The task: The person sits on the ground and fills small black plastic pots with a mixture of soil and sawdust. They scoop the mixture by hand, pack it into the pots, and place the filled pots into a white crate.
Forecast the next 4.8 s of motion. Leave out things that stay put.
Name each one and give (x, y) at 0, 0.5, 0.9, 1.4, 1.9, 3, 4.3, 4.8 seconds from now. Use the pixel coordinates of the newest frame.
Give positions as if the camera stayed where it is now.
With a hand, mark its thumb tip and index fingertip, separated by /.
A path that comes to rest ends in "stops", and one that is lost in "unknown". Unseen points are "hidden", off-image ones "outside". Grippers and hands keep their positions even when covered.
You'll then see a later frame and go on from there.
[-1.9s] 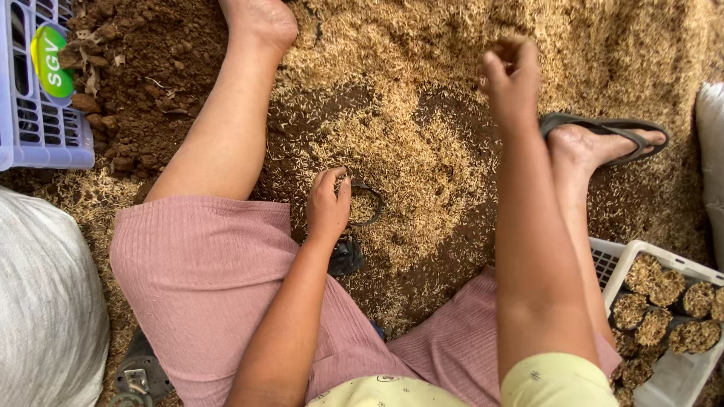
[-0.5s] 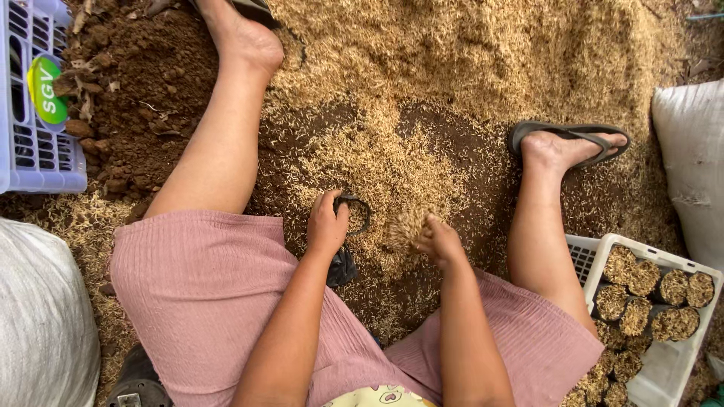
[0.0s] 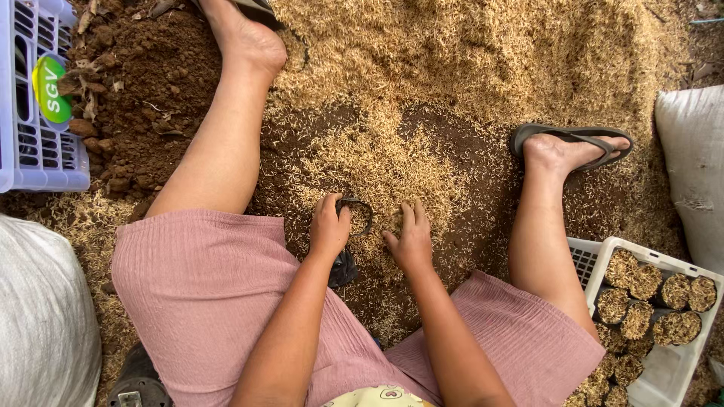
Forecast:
left hand: (346, 207)/(339, 195) (349, 199)/(340, 191) (341, 190)/(339, 187) (342, 193)/(340, 190) (335, 193)/(335, 188) (342, 210)/(338, 204) (339, 204)/(340, 197) (343, 199)/(342, 195)
right hand: (387, 230)/(407, 199) (411, 213)/(413, 205) (418, 212)/(427, 202) (411, 222)/(407, 199) (364, 210)/(360, 198) (352, 224)/(370, 198) (404, 207)/(397, 207) (364, 220)/(363, 206)

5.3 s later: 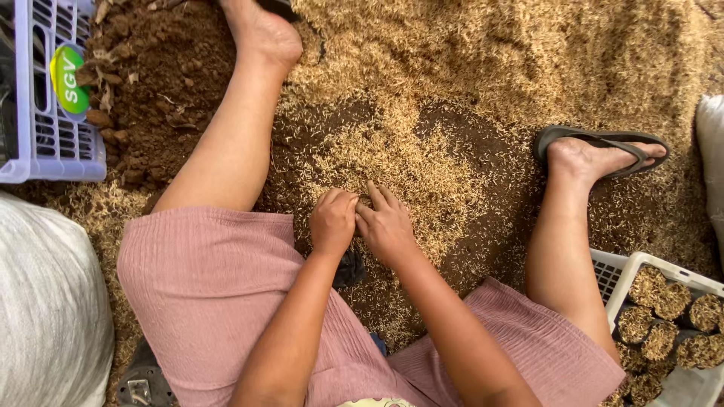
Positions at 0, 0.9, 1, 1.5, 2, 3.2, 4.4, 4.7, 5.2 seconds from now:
small black plastic pot: (361, 208) (363, 223) (360, 217) (360, 207) (353, 214) (352, 213) (338, 221) (346, 220) (405, 215)
left hand: (354, 199)/(353, 199) (361, 204)/(363, 202) (360, 205)/(363, 202) (350, 198)/(345, 185) (352, 195)/(354, 189) (346, 197)/(350, 192) (342, 223)/(325, 195) (336, 206)/(327, 194) (337, 211)/(318, 180)
right hand: (359, 217)/(360, 205) (366, 221)/(366, 209) (368, 213)/(368, 203) (370, 204)/(375, 193) (360, 212)/(362, 199) (364, 214)/(365, 203) (343, 213)/(343, 207) (353, 209)/(371, 192) (417, 222)/(412, 229)

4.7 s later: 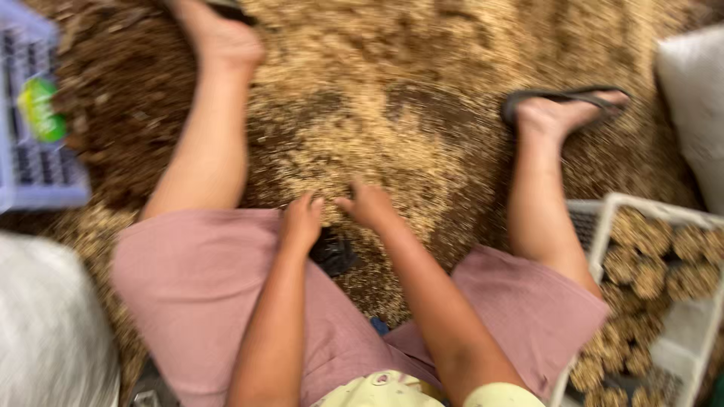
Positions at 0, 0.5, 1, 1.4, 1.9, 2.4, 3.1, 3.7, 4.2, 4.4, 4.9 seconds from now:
small black plastic pot: (331, 211) (370, 190) (678, 349) (641, 345) (603, 282) (621, 293) stops
small black plastic pot: (331, 251) (331, 251) (331, 251) (331, 251) (331, 251) (331, 251) (353, 216) (372, 208) (360, 201) (371, 210) (366, 211)
left hand: (319, 200)/(310, 191) (318, 202)/(296, 177) (330, 210)/(306, 183) (325, 217)/(302, 193) (323, 228)/(303, 200) (323, 207)/(304, 188) (330, 209)/(322, 210) (359, 220)/(351, 207) (344, 207)/(343, 213) (348, 214)/(351, 225) (347, 207)/(345, 211)
right hand: (336, 200)/(350, 181) (395, 198)/(392, 206) (695, 368)/(680, 368) (651, 362)/(637, 359) (613, 293)/(606, 305) (668, 303)/(667, 305) (390, 231)/(392, 221) (377, 225)/(379, 212) (381, 230)/(391, 200) (387, 221)/(393, 199) (383, 226)/(387, 214)

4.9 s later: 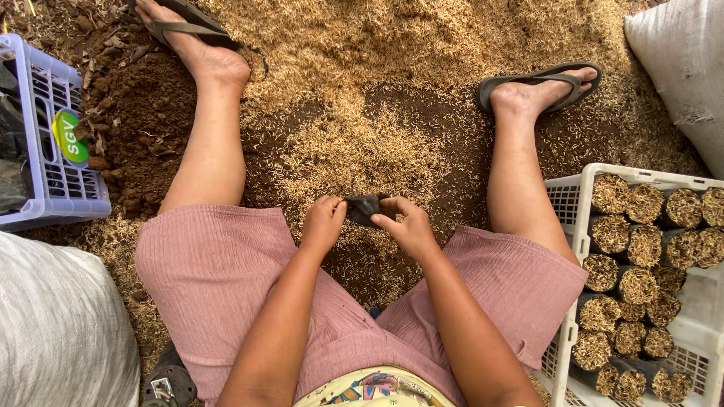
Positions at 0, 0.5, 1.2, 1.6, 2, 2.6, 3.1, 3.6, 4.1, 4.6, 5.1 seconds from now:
small black plastic pot: (363, 208) (388, 193) (400, 181) (392, 190) (389, 185) (373, 207) (385, 217) (386, 219) (378, 224) (385, 222) (383, 212)
left hand: (345, 204)/(344, 208) (349, 196)/(348, 167) (333, 182)/(328, 167) (235, 98)/(193, 73) (228, 87)/(198, 57) (343, 206)/(346, 195) (357, 209)/(357, 208) (354, 204)/(358, 216) (365, 204)/(359, 199) (364, 212)/(363, 206) (361, 217)/(360, 211)
right hand: (377, 219)/(382, 209) (384, 218)/(383, 216) (407, 196)/(400, 201) (397, 202)/(393, 210) (401, 186)/(391, 187) (384, 221)/(378, 225) (380, 224)/(371, 214) (366, 239)/(370, 222) (353, 271)/(356, 223) (391, 215)/(381, 224) (376, 227)/(376, 214)

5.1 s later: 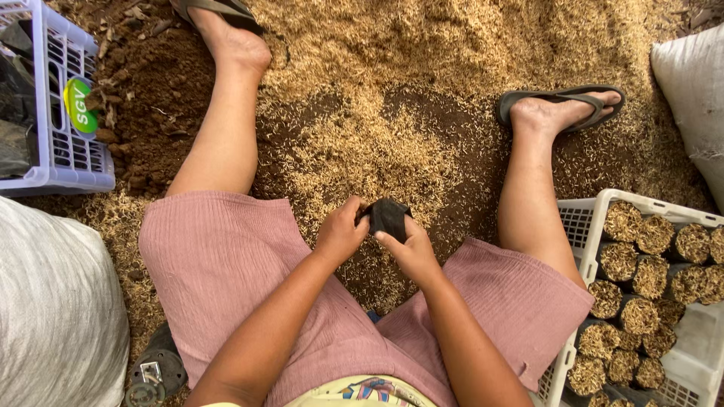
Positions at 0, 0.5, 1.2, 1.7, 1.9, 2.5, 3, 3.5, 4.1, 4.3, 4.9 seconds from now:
small black plastic pot: (387, 218) (395, 225) (339, 180) (346, 184) (351, 185) (341, 179) (332, 167) (369, 187) (368, 199) (369, 194) (366, 201)
left hand: (364, 220)/(363, 213) (381, 227)/(383, 226) (326, 182)/(328, 167) (334, 188)/(337, 171) (341, 192)/(342, 172) (326, 183)/(322, 159) (312, 179)/(311, 154) (351, 198)/(356, 174) (352, 198)/(354, 189) (354, 201)/(357, 181) (354, 207)/(359, 185)
right hand: (380, 234)/(380, 219) (376, 240)/(376, 239) (373, 177)/(395, 140) (390, 185)/(399, 167) (371, 176)/(370, 170) (375, 174)/(375, 162) (321, 258)/(321, 229) (412, 163)/(422, 144) (412, 180)/(420, 168) (403, 179)/(405, 176) (373, 196)/(364, 190)

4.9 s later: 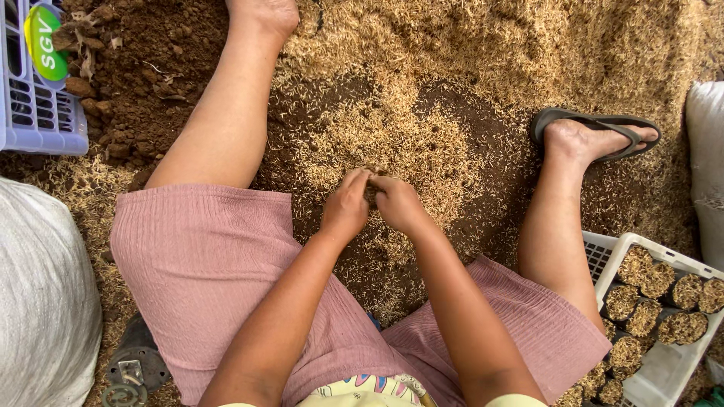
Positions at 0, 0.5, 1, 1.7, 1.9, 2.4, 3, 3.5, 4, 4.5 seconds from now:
small black plastic pot: (371, 193) (373, 187) (368, 205) (371, 198) (375, 200) (369, 198) (371, 197) (368, 208) (373, 205) (370, 200)
left hand: (356, 197)/(365, 173) (357, 182)/(352, 172) (355, 198)/(344, 190) (350, 193)/(349, 182) (350, 193)/(352, 185) (357, 190)/(356, 178) (368, 185)/(366, 180) (359, 198)/(350, 185) (371, 192)/(371, 191) (358, 190)/(351, 178)
right hand: (382, 191)/(371, 181) (403, 182)/(413, 164) (418, 198)/(413, 186) (380, 211)/(399, 191) (396, 207)/(400, 192) (367, 213)/(364, 197) (372, 200)/(376, 191) (378, 210)/(393, 190) (376, 204)/(375, 202) (382, 199)/(391, 187)

